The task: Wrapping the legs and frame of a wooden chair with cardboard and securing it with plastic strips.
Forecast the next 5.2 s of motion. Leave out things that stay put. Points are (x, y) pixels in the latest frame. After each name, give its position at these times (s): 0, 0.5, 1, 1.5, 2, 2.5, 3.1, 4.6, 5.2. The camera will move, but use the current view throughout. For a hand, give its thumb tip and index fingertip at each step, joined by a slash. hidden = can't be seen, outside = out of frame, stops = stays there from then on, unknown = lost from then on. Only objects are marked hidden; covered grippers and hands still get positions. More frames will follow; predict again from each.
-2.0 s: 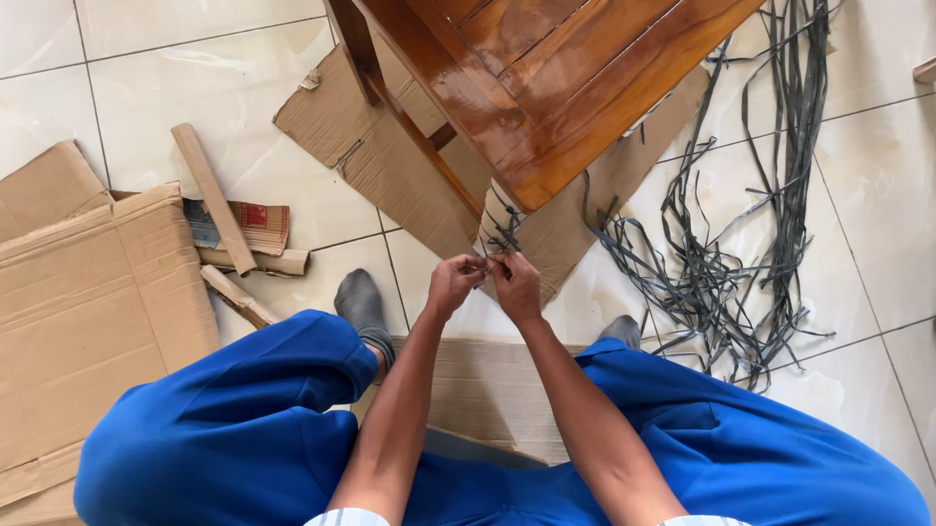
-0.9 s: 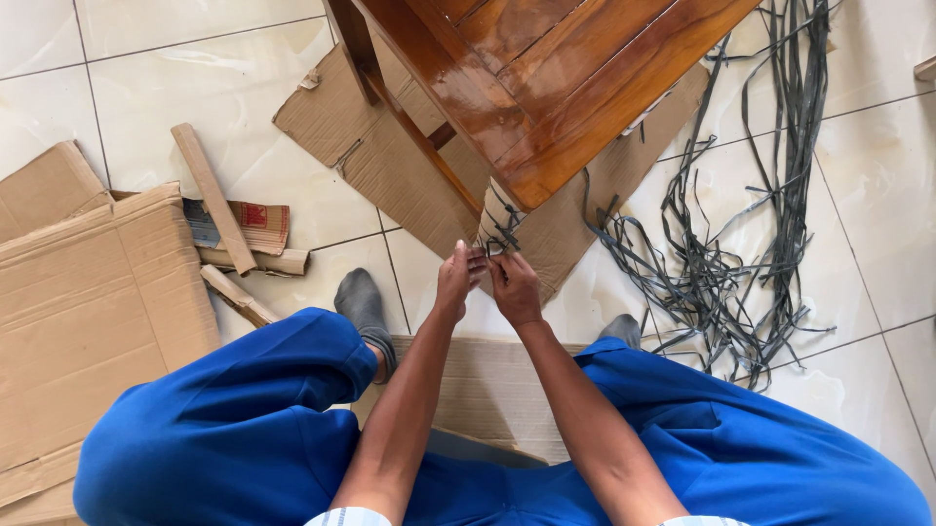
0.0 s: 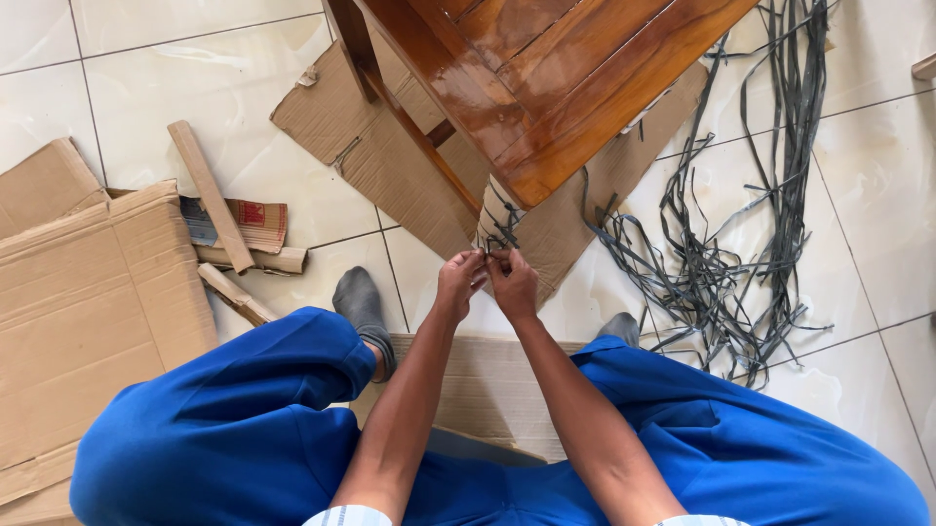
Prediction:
right hand: (489, 261)/(491, 258) (490, 260)/(488, 258) (488, 266)/(484, 260) (510, 259)/(513, 256) (520, 251)/(523, 249) (518, 254)/(518, 252) (499, 266)/(496, 255) (494, 261)/(498, 258) (494, 256)/(499, 260)

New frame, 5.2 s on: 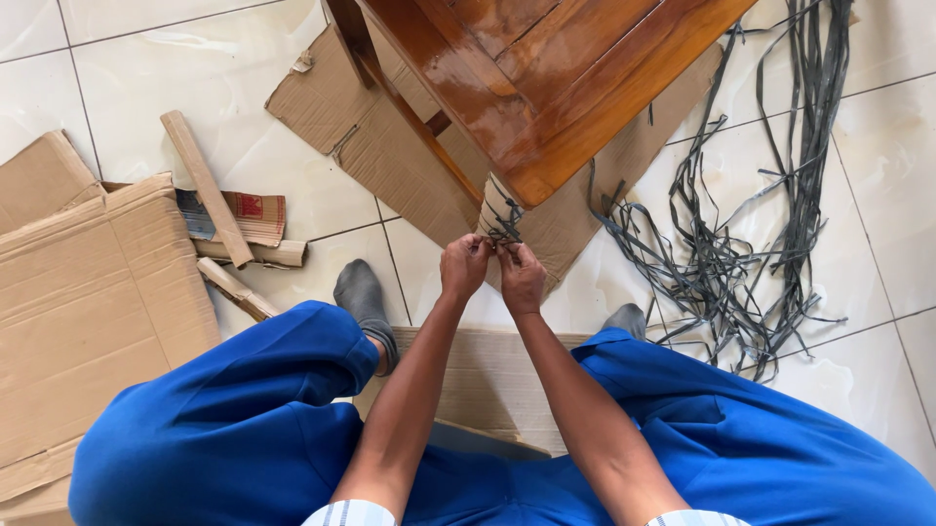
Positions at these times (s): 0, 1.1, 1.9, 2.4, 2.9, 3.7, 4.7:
left hand: (489, 241)/(491, 243) (489, 241)/(489, 250) (489, 248)/(490, 248) (487, 248)/(489, 244) (480, 239)/(483, 237) (493, 248)/(491, 246) (509, 288)/(501, 279)
right hand: (495, 246)/(500, 250) (494, 250)/(494, 246) (496, 248)/(495, 248) (495, 248)/(497, 249) (504, 254)/(506, 252) (495, 265)/(496, 266) (593, 271)/(598, 268)

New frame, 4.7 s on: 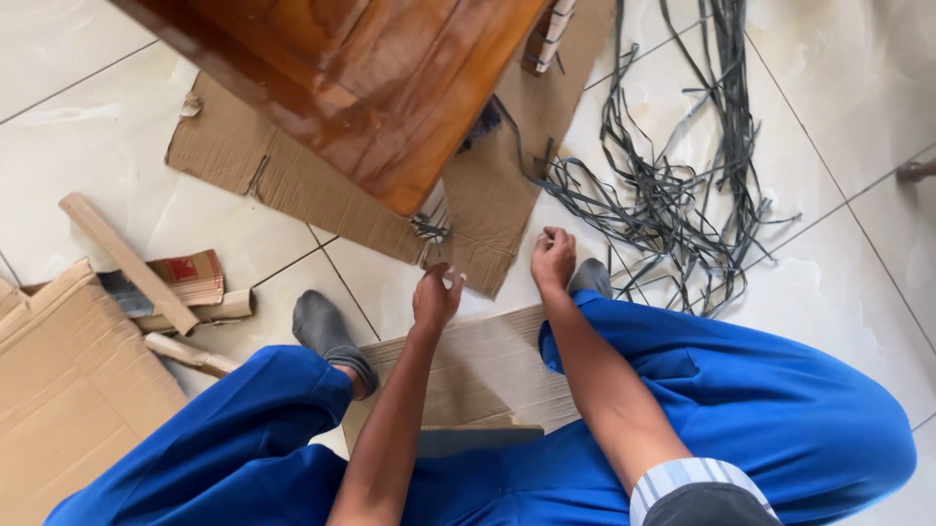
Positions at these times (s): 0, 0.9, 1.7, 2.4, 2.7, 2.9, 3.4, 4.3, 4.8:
long dark gray plastic strip: hidden hidden (557, 236) (568, 203) (520, 210) (454, 245) (443, 250) (455, 231) (426, 226)
left hand: (460, 277)/(452, 269) (473, 299)/(463, 283) (473, 299)/(464, 282) (466, 300)/(458, 283) (463, 295)/(456, 282) (458, 267)/(452, 261) (404, 258)/(409, 261) (395, 243)/(395, 241) (413, 215)/(411, 205)
right hand: (542, 238)/(546, 233) (556, 237)/(559, 232) (586, 213)/(588, 208) (585, 201)/(582, 192) (513, 198)/(513, 204) (463, 251)/(462, 253) (490, 258)/(492, 261) (486, 217)/(489, 218) (466, 191)/(467, 189)

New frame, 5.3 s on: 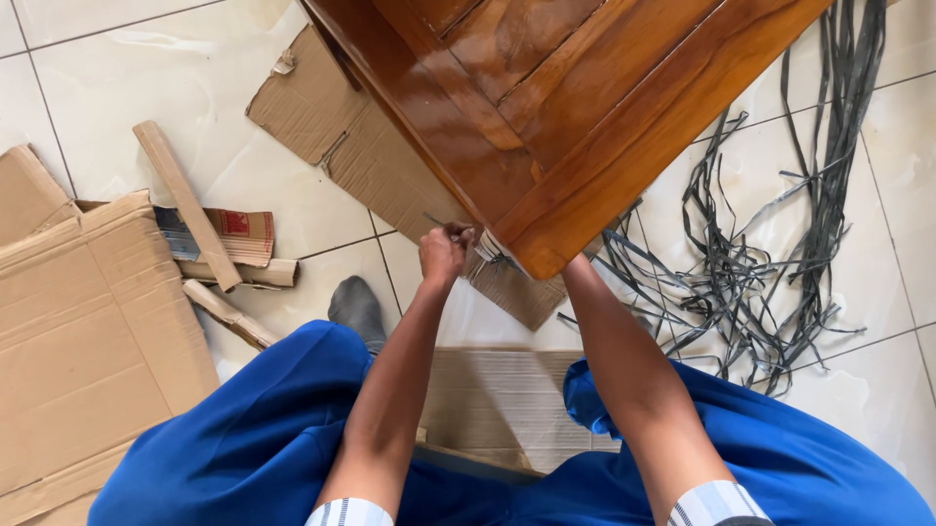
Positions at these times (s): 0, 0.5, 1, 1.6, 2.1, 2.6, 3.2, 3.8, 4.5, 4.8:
long dark gray plastic strip: (475, 243) (494, 247) (480, 268) (478, 272) (480, 265) stops
left hand: (473, 232)/(472, 230) (465, 257)/(463, 255) (476, 263)/(469, 258) (480, 270)/(479, 270) (482, 271)/(478, 268) (480, 275)/(480, 265) (476, 269)/(472, 268) (477, 266)/(473, 259) (472, 276)/(474, 267) (468, 275)/(467, 271)
right hand: (526, 231)/(527, 232) (522, 254)/(519, 255) (492, 278)/(490, 282) (476, 291)/(473, 289) (481, 265)/(482, 263) (484, 265)/(483, 259) (484, 274)/(479, 270) (484, 269)/(484, 267) (482, 280)/(481, 271) (493, 274)/(493, 268)

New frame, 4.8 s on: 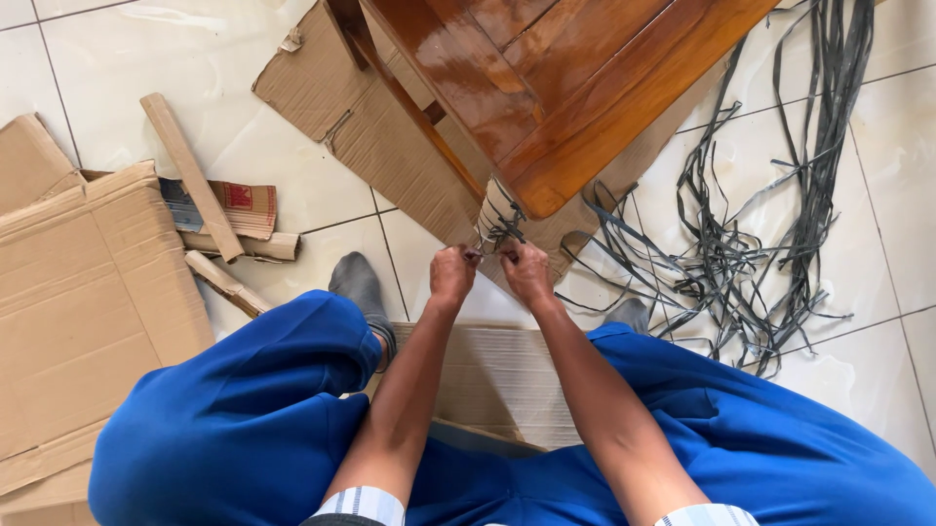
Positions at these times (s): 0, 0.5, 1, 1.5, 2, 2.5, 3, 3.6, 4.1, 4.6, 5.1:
right hand: (502, 258)/(502, 252) (517, 249)/(521, 246) (522, 248)/(524, 248) (522, 250)/(521, 247) (503, 258)/(503, 250) (503, 256)/(498, 251) (500, 257)/(498, 249) stops

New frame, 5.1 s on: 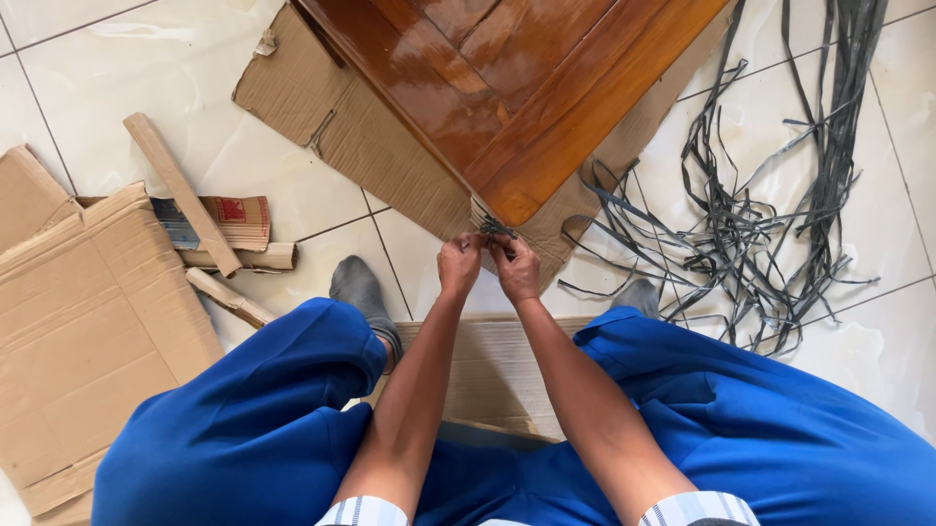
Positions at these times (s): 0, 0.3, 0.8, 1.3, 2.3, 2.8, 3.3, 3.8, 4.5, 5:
left hand: (479, 237)/(482, 243) (474, 232)/(486, 242) (478, 249)/(479, 244) (478, 240)/(479, 235) (494, 237)/(493, 235) (482, 230)/(485, 233) (478, 255)/(474, 251) (495, 253)/(498, 238) (478, 248)/(477, 245) (596, 264)/(594, 258)
right hand: (493, 246)/(492, 241) (493, 244)/(490, 241) (494, 245)/(489, 241) (494, 244)/(493, 240) (496, 250)/(499, 251) (495, 254)/(498, 258) (502, 268)/(502, 269) (508, 270)/(505, 266) (524, 270)/(521, 266) (539, 268)/(537, 268)

